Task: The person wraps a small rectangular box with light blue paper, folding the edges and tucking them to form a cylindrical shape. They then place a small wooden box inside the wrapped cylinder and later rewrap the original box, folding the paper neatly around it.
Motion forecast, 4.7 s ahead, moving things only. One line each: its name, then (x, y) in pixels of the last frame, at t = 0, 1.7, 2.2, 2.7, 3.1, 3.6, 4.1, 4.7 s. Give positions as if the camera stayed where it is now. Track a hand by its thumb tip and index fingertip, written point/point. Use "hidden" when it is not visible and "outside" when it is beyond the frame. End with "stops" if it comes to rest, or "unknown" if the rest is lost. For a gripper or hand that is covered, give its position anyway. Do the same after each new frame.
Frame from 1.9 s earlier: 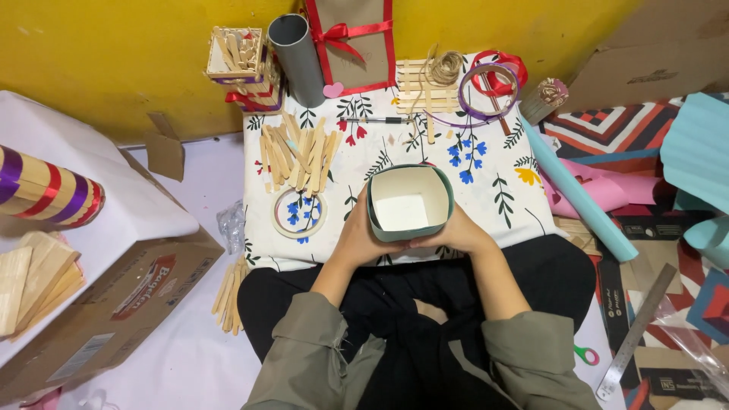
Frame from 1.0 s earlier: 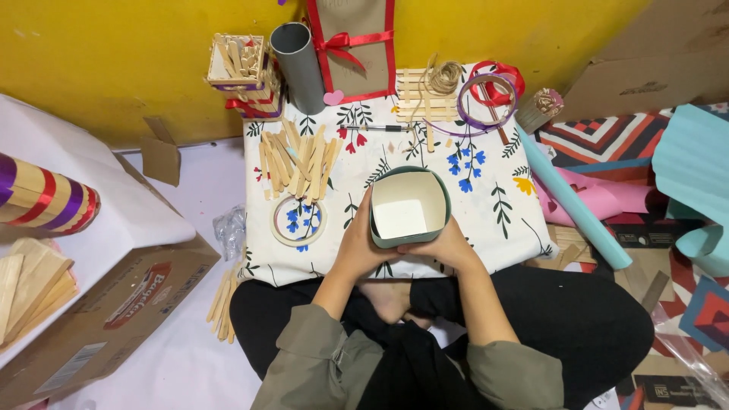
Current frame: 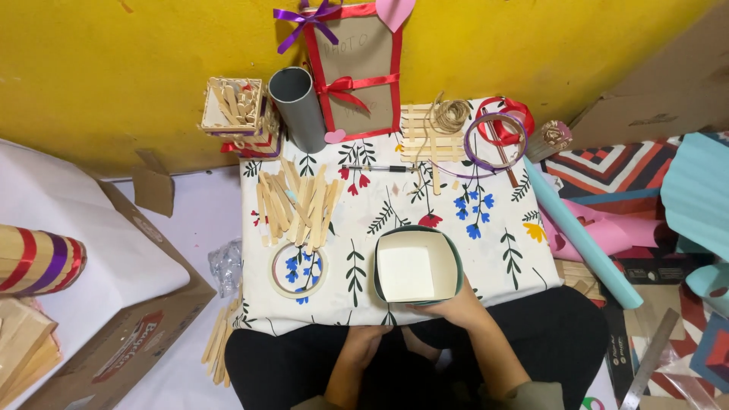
open carton with white interior: (417, 266) (421, 274) (419, 266) (419, 266) (418, 262) (415, 258) (414, 261) (533, 235)
light blue paper strip: (453, 279) (460, 277) (458, 267) (459, 264) (459, 260) (456, 257) (455, 262) (480, 241)
popsicle-stick box with ribbons: (241, 116) (241, 116) (241, 116) (241, 116) (241, 116) (240, 103) (219, 130) (366, 273)
right hand: (411, 310)/(422, 261) (413, 315)/(432, 268) (411, 306)/(431, 258) (406, 308)/(427, 258) (408, 302)/(428, 256) (404, 298)/(426, 253) (405, 301)/(424, 255) (480, 274)/(510, 236)

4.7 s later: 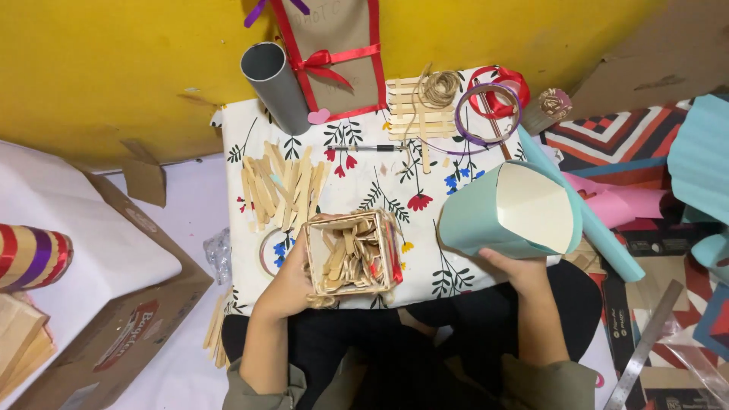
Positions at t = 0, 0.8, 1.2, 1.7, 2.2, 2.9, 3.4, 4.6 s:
open carton with white interior: (526, 211) (522, 222) (519, 222) (481, 236) (456, 247) (445, 252) (444, 252) (451, 243)
light blue paper strip: (473, 219) (468, 226) (466, 226) (431, 239) (500, 246) (445, 210) (447, 211) (496, 235)
popsicle-stick box with ribbons: (352, 253) (383, 242) (382, 238) (356, 216) stops
left hand: (351, 298)/(331, 222) (386, 285)/(358, 215) (388, 279)/(356, 206) (373, 257)/(319, 190) (367, 261)/(306, 199) (443, 296)/(403, 233) (448, 301)/(407, 214) (452, 290)/(406, 221)
right hand: (472, 252)/(503, 213) (467, 256)/(501, 210) (463, 260)/(499, 213) (454, 277)/(480, 231) (440, 284)/(470, 233) (446, 288)/(473, 246) (442, 284)/(482, 230) (454, 281)/(504, 251)

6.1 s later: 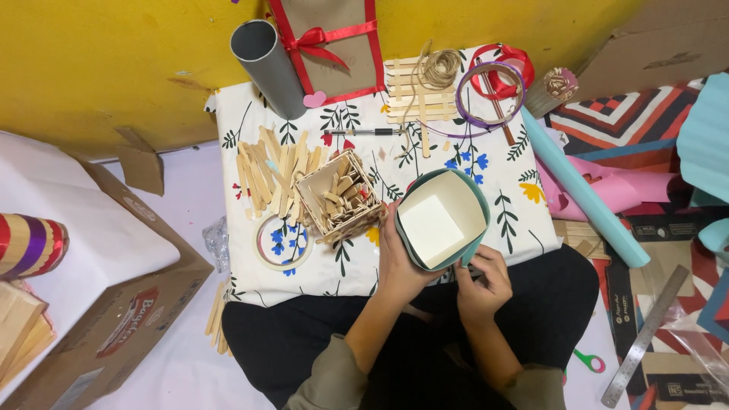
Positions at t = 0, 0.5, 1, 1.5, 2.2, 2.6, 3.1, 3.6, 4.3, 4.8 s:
open carton with white interior: (441, 220) (444, 219) (444, 220) (444, 220) (449, 207) (543, 264) (242, 295) (191, 83) (209, 91) (209, 91)
light blue paper strip: (480, 199) (496, 202) (483, 194) (483, 194) (433, 255) (463, 200) (463, 200) (463, 200) (463, 200) (481, 201)
popsicle-stick box with ribbons: (339, 197) (339, 197) (339, 197) (339, 197) (339, 197) (339, 197) (339, 197) (339, 197) (339, 197) (367, 197)
left hand: (452, 265)/(395, 201) (449, 264)/(394, 199) (445, 268)/(426, 233) (433, 263)/(426, 244) (435, 263)/(407, 228) (451, 351)/(393, 286) (256, 310)/(225, 274) (236, 115)/(148, 108) (371, 250)/(285, 170) (385, 231)/(315, 156)
right hand: (458, 254)/(464, 253) (492, 240)/(506, 236) (474, 262)/(476, 241) (465, 251)/(464, 247) (469, 237)/(465, 234) (567, 341)/(628, 332) (464, 363)/(495, 354) (491, 275)/(550, 208) (479, 243)/(497, 203) (526, 214)/(524, 206)

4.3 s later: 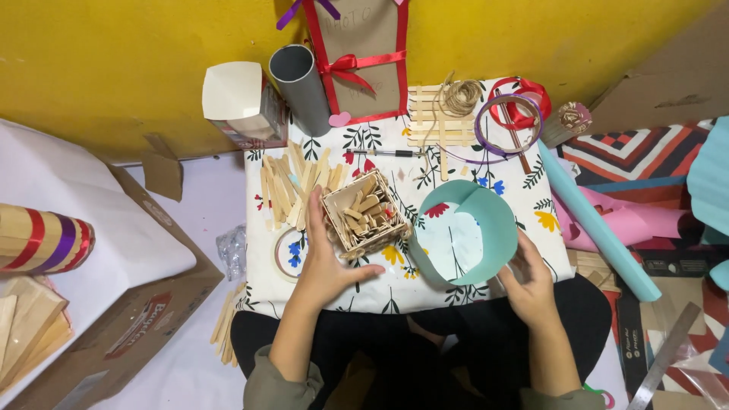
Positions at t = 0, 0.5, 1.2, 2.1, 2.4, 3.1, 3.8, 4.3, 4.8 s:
light blue paper strip: (478, 223) (498, 224) (498, 251) (405, 292) (331, 309) (384, 167) (444, 185) (466, 191) (471, 192)
popsicle-stick box with ribbons: (363, 214) (389, 215) stops
left hand: (390, 268)/(310, 186) (404, 250)/(339, 174) (490, 334)/(485, 303) (320, 401)/(316, 398) outside (274, 243)/(286, 250) (372, 314)/(317, 226) (420, 276)/(341, 207) (425, 257)/(348, 201)
right hand: (493, 265)/(511, 226) (540, 239)/(539, 231) (530, 262)/(545, 253) (542, 268)/(545, 262) (519, 286)/(516, 270) (507, 190)/(507, 189) (549, 237)/(555, 241) (595, 245)/(603, 248) (564, 280)/(573, 270)

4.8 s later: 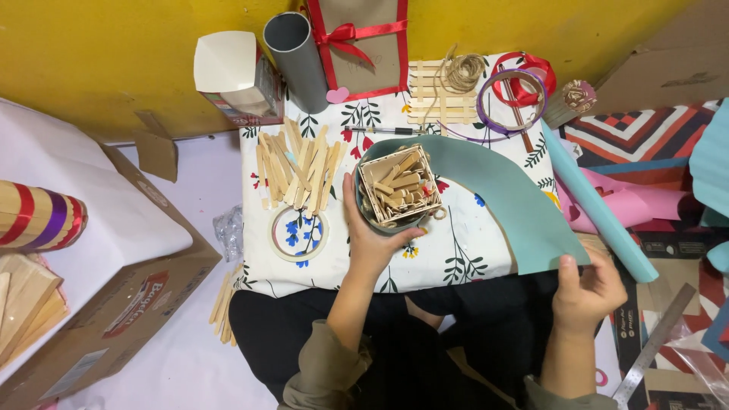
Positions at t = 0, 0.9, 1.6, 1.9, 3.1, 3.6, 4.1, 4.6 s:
open carton with white interior: (238, 77) (238, 77) (238, 77) (238, 77) (284, 252) (405, 250) (400, 256) (400, 256)
light blue paper strip: (473, 169) (479, 162) (452, 150) (452, 207) stops
popsicle-stick box with ribbons: (399, 186) (399, 186) (397, 187) (397, 185) (424, 138) (430, 139) (425, 128) (393, 108)
left hand: (424, 234)/(346, 177) (400, 249)/(371, 209) (381, 241)/(380, 221) (309, 182)/(299, 167) (308, 309)/(317, 295) (434, 304)/(441, 285) (406, 192)/(365, 110) (401, 172)/(353, 85)
right hand: (563, 259)/(572, 248) (516, 241)/(558, 224) (431, 217)/(428, 202) (431, 212)/(432, 200) (461, 156)/(477, 148) (466, 158)/(485, 148) (466, 137)/(481, 127) (442, 169)/(483, 99)

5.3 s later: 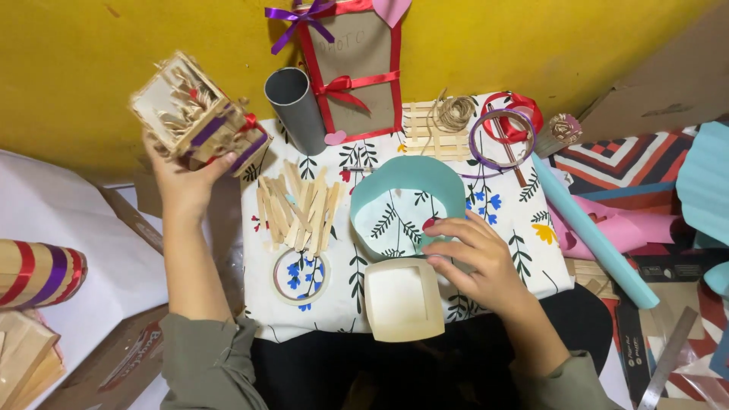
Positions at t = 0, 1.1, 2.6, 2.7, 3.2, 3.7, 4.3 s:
open carton with white interior: (403, 298) (403, 298) (403, 298) (403, 298) (403, 298) (411, 262) (421, 237)
light blue paper strip: (412, 177) (411, 178) (476, 221) (477, 225) (472, 233) (470, 220) (476, 211)
popsicle-stick box with ribbons: (200, 118) (255, 124) stops
left hand: (241, 160)/(166, 121) (350, 242)/(370, 224) (364, 331)/(348, 294) (401, 365)/(348, 293) (422, 355)/(355, 279) (422, 306)/(361, 247) (418, 278)/(359, 221)
right hand: (426, 258)/(424, 254) (444, 250)/(445, 234) (567, 245)/(558, 248) (567, 248)/(552, 254) (431, 360)/(428, 322) (441, 298)/(448, 300) (444, 281)/(449, 278)

